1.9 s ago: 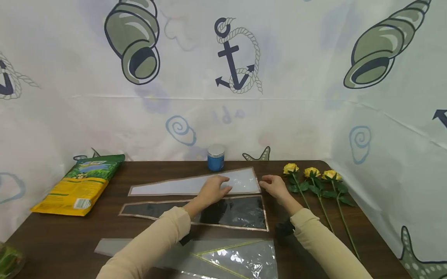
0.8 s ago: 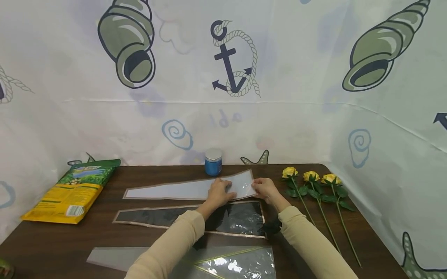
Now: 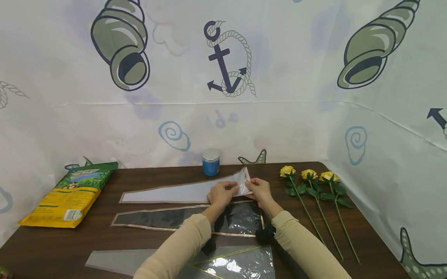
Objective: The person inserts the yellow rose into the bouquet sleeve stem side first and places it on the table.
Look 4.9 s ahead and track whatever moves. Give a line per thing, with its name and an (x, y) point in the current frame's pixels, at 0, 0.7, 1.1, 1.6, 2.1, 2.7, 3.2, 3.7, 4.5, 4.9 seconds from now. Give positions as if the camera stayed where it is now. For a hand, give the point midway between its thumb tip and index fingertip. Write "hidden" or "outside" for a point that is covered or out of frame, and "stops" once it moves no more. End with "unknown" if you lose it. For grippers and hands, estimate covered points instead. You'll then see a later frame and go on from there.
yellow rose: (300, 199) (300, 199) (300, 199) (300, 199) (300, 199) (300, 199) (291, 200) (286, 190) (284, 158) (267, 164)
left hand: (232, 185) (232, 185) (229, 185) (225, 183) stops
right hand: (239, 182) (238, 183) (241, 182) (242, 184) (250, 185) (297, 202) (288, 205) (279, 191) (274, 158) (259, 165)

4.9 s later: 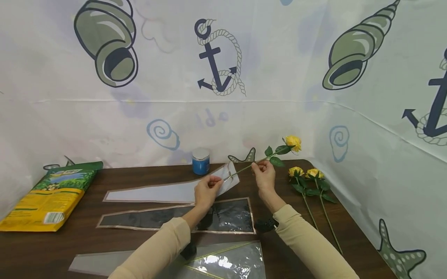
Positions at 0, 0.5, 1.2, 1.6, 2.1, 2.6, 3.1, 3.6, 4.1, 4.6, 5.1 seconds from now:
yellow rose: (257, 162) (240, 172) (236, 177) (229, 181) (230, 182) (226, 183) (225, 183) (218, 185) (215, 185) (208, 185) (206, 184)
right hand: (249, 164) (237, 168) (244, 164) (235, 173) (243, 171) (238, 171) (251, 166) (249, 166) (246, 168) (241, 171) (239, 173)

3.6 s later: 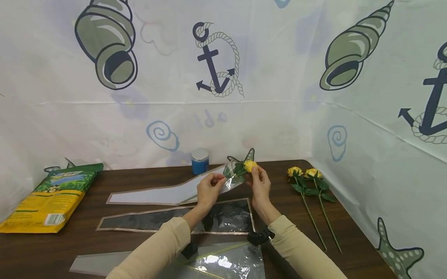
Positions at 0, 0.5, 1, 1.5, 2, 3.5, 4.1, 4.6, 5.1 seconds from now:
yellow rose: (217, 185) (214, 185) (208, 185) (205, 185) (203, 190) (194, 191) stops
left hand: (219, 178) (219, 176) (220, 176) (220, 175) (217, 174) (199, 190) (197, 186) (218, 221) (217, 222)
right hand: (248, 166) (245, 169) (240, 171) (238, 173) (234, 175) (231, 179) (240, 188) (255, 208) (246, 213)

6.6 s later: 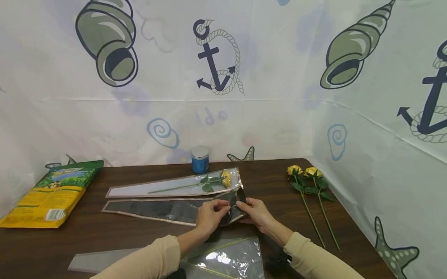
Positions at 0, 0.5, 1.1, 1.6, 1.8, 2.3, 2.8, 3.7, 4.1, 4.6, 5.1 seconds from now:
black bouquet sleeve: (177, 211) (171, 219) (166, 223) (167, 223) (168, 223) (168, 223) (169, 223) stops
yellow rose: (304, 200) (304, 200) (304, 200) (304, 200) (304, 200) (301, 201) (290, 199) (286, 169) (275, 176) (259, 185) (258, 184)
right hand: (232, 203) (234, 203) (233, 199) (285, 192) (300, 197) (296, 204) (284, 199) (276, 171) (263, 179) (247, 189) (255, 180)

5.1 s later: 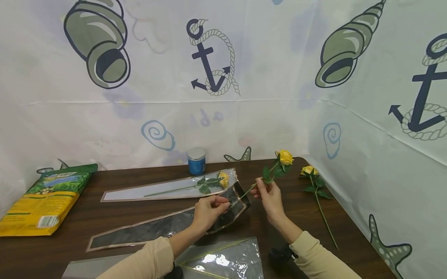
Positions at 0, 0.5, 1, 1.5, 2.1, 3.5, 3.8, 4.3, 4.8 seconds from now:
yellow rose: (255, 184) (251, 188) (242, 194) (241, 196) (234, 200) (227, 201) (223, 201) (216, 205) (211, 209)
right hand: (252, 179) (247, 183) (238, 190) (252, 180) (244, 185) (252, 180) (249, 182) (245, 187) (243, 192)

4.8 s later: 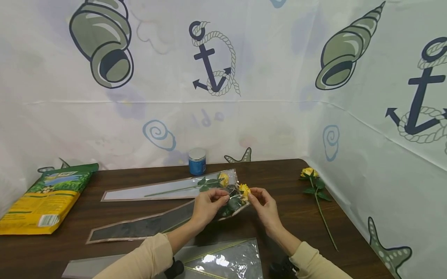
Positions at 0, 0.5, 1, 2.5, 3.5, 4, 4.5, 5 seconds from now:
yellow rose: (212, 208) (204, 214) (203, 216) (194, 225) (195, 220) stops
left hand: (223, 195) (224, 196) (221, 201) (204, 220) (203, 219) (203, 219) (202, 218) (228, 264)
right hand: (243, 192) (237, 200) (236, 205) (237, 222) (237, 213) (238, 207) (243, 210) (262, 244)

